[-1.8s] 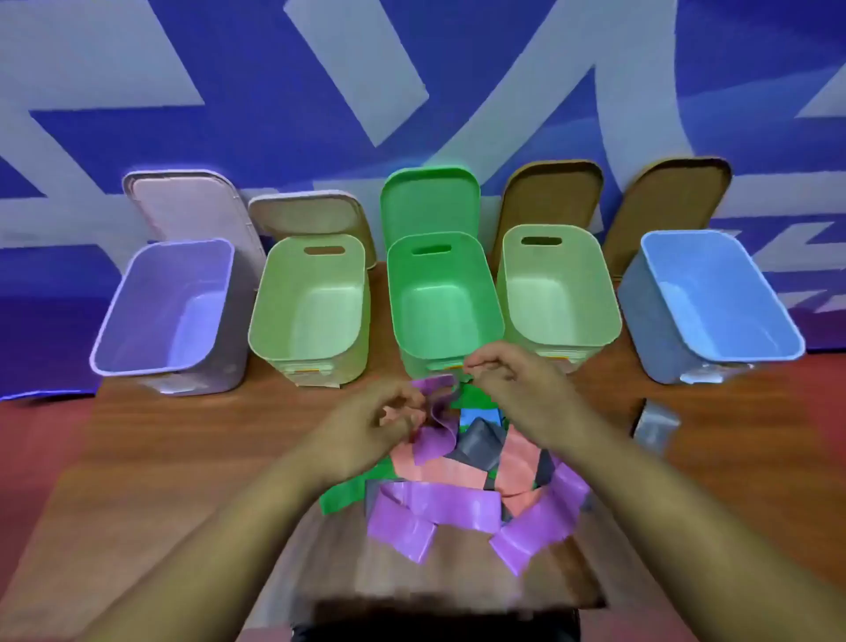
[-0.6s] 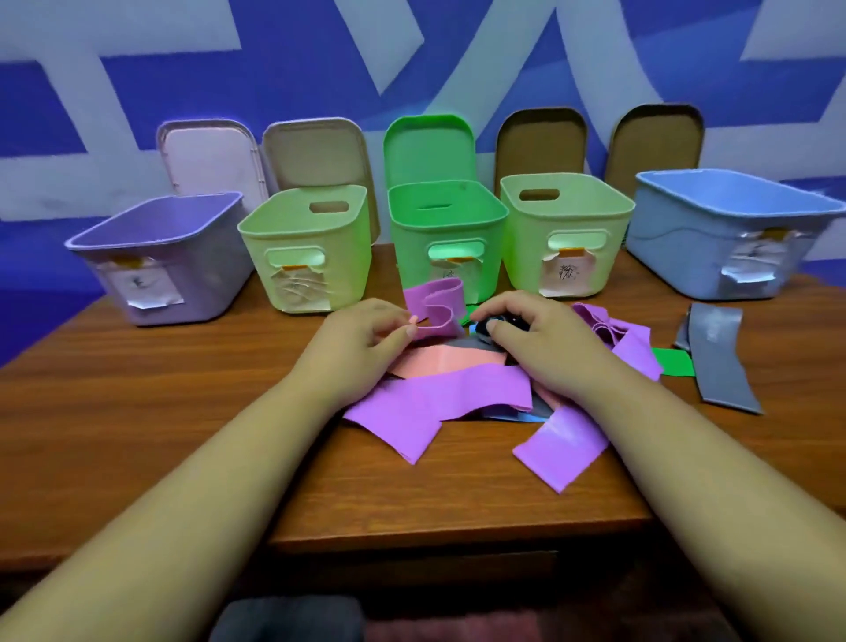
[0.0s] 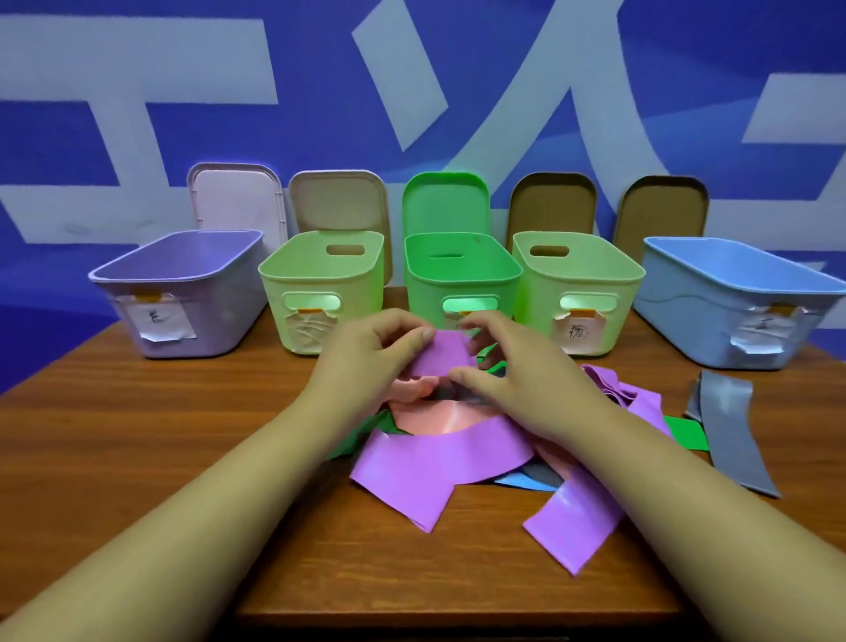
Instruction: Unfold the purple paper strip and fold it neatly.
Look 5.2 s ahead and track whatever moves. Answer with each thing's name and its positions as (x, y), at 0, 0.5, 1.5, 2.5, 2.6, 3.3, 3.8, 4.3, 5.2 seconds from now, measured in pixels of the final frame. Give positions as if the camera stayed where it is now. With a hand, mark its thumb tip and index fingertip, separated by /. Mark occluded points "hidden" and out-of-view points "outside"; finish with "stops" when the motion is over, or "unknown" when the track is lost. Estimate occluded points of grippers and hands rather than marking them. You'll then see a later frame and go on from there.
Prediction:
purple strip: (443, 353) (443, 362) (445, 360) (451, 369) (451, 369) (452, 369) (454, 365) (445, 376) (443, 387)
left hand: (426, 333)/(432, 339) (439, 343)/(434, 347) (436, 340)/(421, 354) (445, 359)/(428, 367) (449, 359)/(429, 368) (460, 354)/(441, 355) (456, 381)/(430, 384) (434, 336)/(421, 355) (430, 344)/(420, 355)
right hand: (449, 376)/(458, 328) (450, 377)/(454, 350) (458, 374)/(448, 354) (459, 375)/(451, 358) (459, 377)/(454, 363) (466, 368)/(476, 362) (480, 351)/(489, 351) (480, 362)/(488, 379) (469, 365)/(480, 385)

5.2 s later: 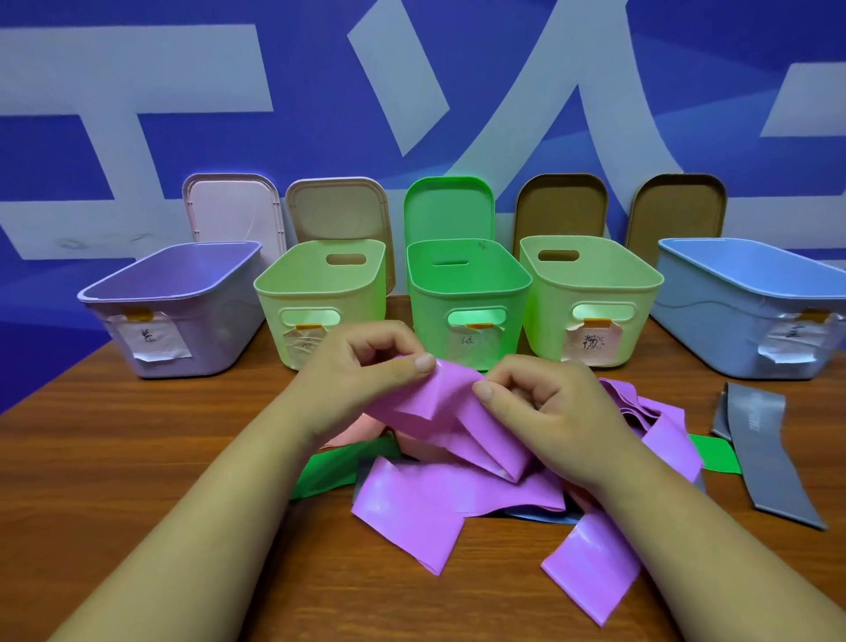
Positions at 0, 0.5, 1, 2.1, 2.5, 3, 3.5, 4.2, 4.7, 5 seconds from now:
purple strip: (449, 414) (439, 419) (472, 424) (434, 163) (441, 181) (400, 249) (336, 334) outside outside outside
left hand: (434, 368)/(424, 380) (401, 368)/(351, 358) (463, 398)/(444, 394) (438, 1)/(435, 14) (439, 14)/(436, 36) (366, 83)/(369, 93) (232, 237)/(248, 237) outside outside outside
right hand: (478, 389)/(490, 410) (491, 397)/(499, 415) (477, 387)/(467, 394) (461, 241)/(475, 223) (449, 286)/(445, 303) (442, 355)/(441, 363) (450, 371)/(460, 373) (221, 371)/(219, 343) (134, 390)/(129, 365) (130, 398)/(136, 370)

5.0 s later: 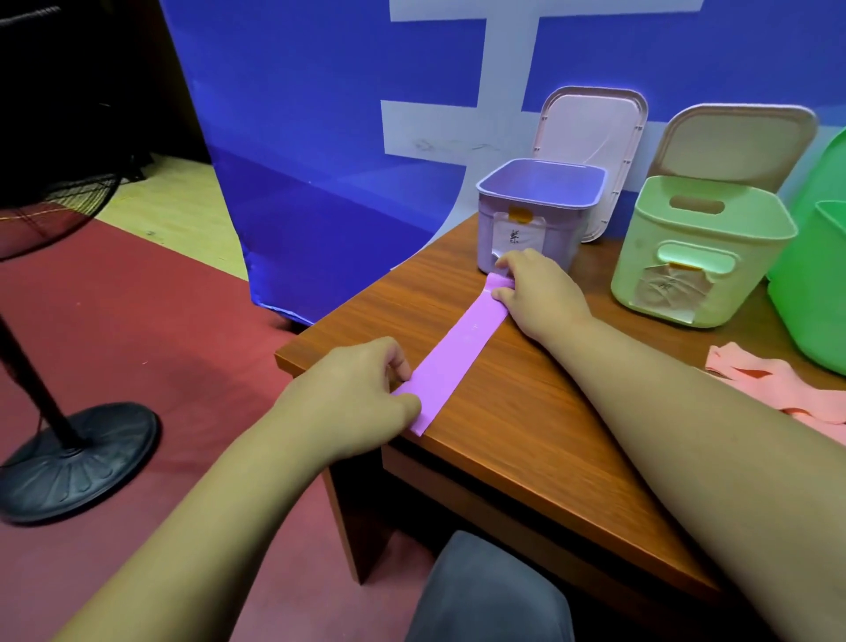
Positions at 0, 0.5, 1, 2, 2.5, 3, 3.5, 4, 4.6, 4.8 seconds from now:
purple strip: (456, 355) (706, 374) stops
purple strip: (814, 501) (814, 501) (814, 501) (832, 497) outside outside outside outside outside (842, 463)
left hand: (410, 403)/(406, 382) (553, 368)/(564, 371) outside outside outside outside outside outside outside outside/(760, 364)
right hand: (495, 287)/(499, 264) (631, 297)/(625, 297) outside outside outside outside outside outside outside outside

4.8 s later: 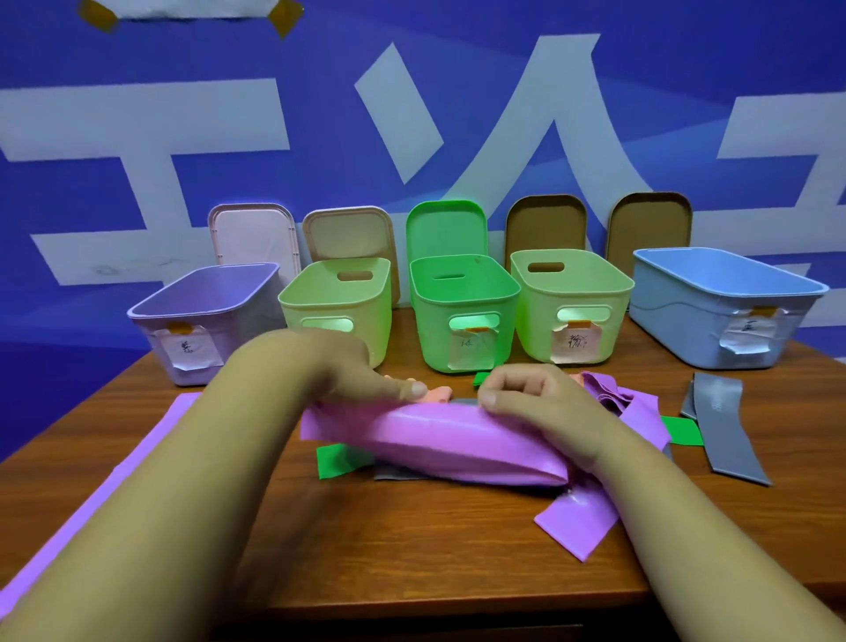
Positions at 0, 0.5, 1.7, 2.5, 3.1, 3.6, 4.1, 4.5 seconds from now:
purple strip: (443, 439) (463, 423) (384, 296) (330, 329) (177, 439) (107, 479) (102, 496) (102, 496)
left hand: (432, 383)/(352, 398) (422, 340)/(420, 367) (371, 141)/(381, 141) (213, 234)/(225, 218) (2, 515)/(36, 503) outside outside outside
right hand: (483, 400)/(482, 413) (464, 374)/(453, 370) (400, 313)/(388, 311) (410, 382)/(404, 377) (294, 375)/(290, 368) (203, 370)/(213, 363) (188, 393)/(196, 384) (191, 398)/(204, 371)

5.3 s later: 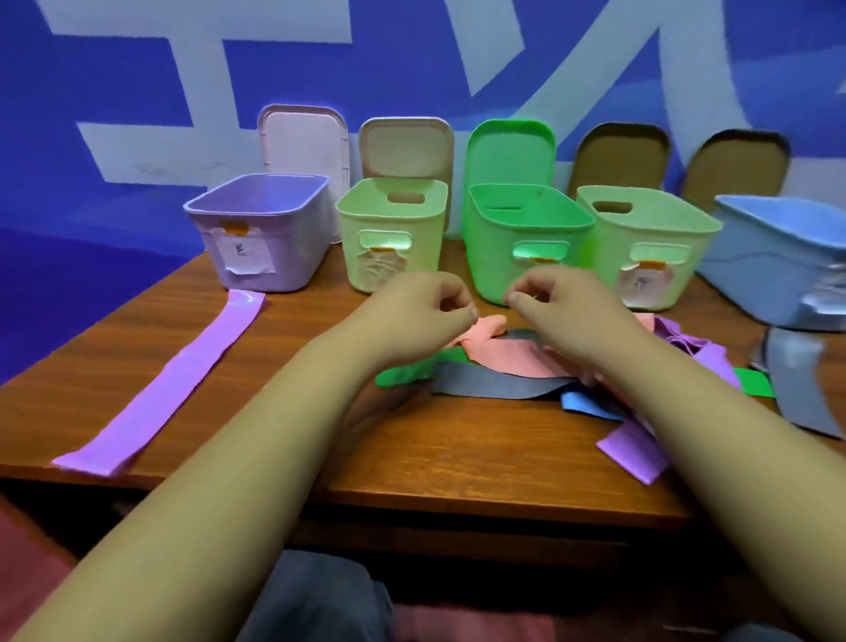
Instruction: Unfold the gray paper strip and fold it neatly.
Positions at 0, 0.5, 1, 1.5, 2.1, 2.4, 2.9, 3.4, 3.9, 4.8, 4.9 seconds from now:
purple strip: (638, 447) (638, 447) (638, 447) (638, 447) (638, 447) (638, 447) (663, 427) (693, 403) (631, 362) (552, 368) (551, 370)
pink strip: (516, 356) (534, 361) (535, 332) (500, 299) (496, 315) (494, 328) stops
pink strip: (644, 322) (644, 322) (644, 322) (644, 322) (644, 322) (634, 374) (623, 369) (598, 337) (605, 328) (620, 305) (620, 305)
dark gray strip: hidden (564, 337) (585, 326) (576, 299) (525, 304) (525, 297) (525, 297) hidden hidden hidden hidden
left hand: (472, 311)/(467, 321) (546, 369)/(539, 338) (531, 329)/(526, 321) (479, 294)/(467, 306) (545, 305)/(528, 289) (653, 344)/(629, 308) (612, 343)/(610, 318) (573, 313)/(556, 287) (542, 190)/(556, 214) (489, 265)/(488, 280) (490, 275)/(489, 284)
right hand: (511, 295)/(506, 303) (572, 311)/(561, 315) (599, 296)/(582, 294) (628, 292)/(605, 289) (624, 293)/(600, 289) (672, 283)/(644, 284) (694, 350)/(683, 358) (743, 292)/(717, 291) (560, 211)/(548, 202) (490, 292)/(498, 309) (493, 298)/(497, 312)

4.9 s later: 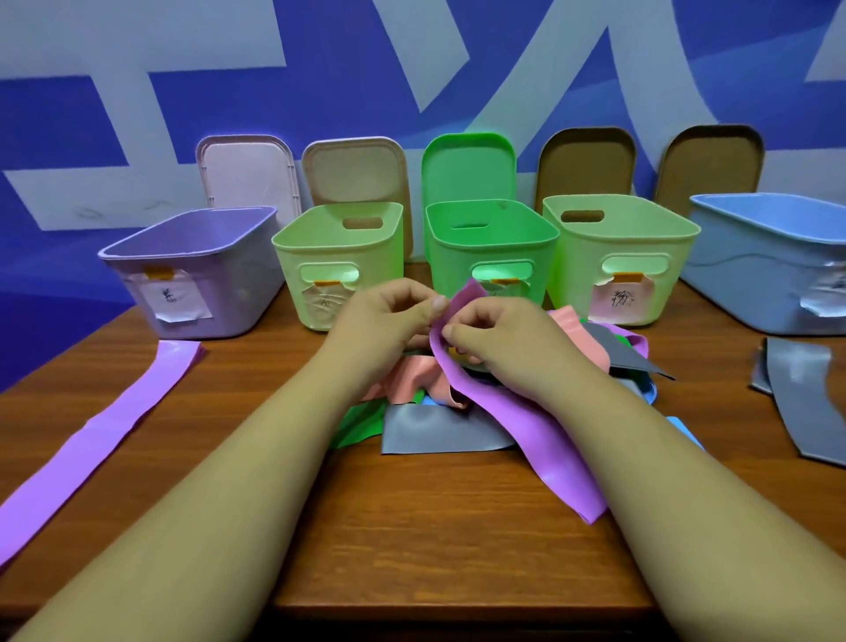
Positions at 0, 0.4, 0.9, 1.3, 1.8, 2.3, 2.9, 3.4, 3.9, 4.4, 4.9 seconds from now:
purple strip: (516, 417) (516, 416) (519, 416) (520, 416) (522, 415) (517, 410) (502, 383) (473, 391) (458, 358) (434, 332) (424, 345)
left hand: (441, 306)/(442, 315) (438, 307)/(440, 316) (439, 308)/(441, 311) (438, 315)/(444, 316) (442, 318)/(452, 309) (438, 317)/(445, 319) (395, 272)/(405, 281) (419, 264)/(416, 269) (399, 255)/(397, 265) (429, 301)/(400, 371) (422, 315)/(403, 376)
right hand: (448, 332)/(453, 348) (432, 333)/(452, 348) (445, 330)/(448, 339) (454, 297)/(447, 335) (459, 304)/(446, 335) (454, 311)/(449, 340) (470, 324)/(485, 348) (458, 301)/(462, 342) (461, 323)/(458, 342) (537, 297)/(509, 290) (515, 293)/(498, 267)

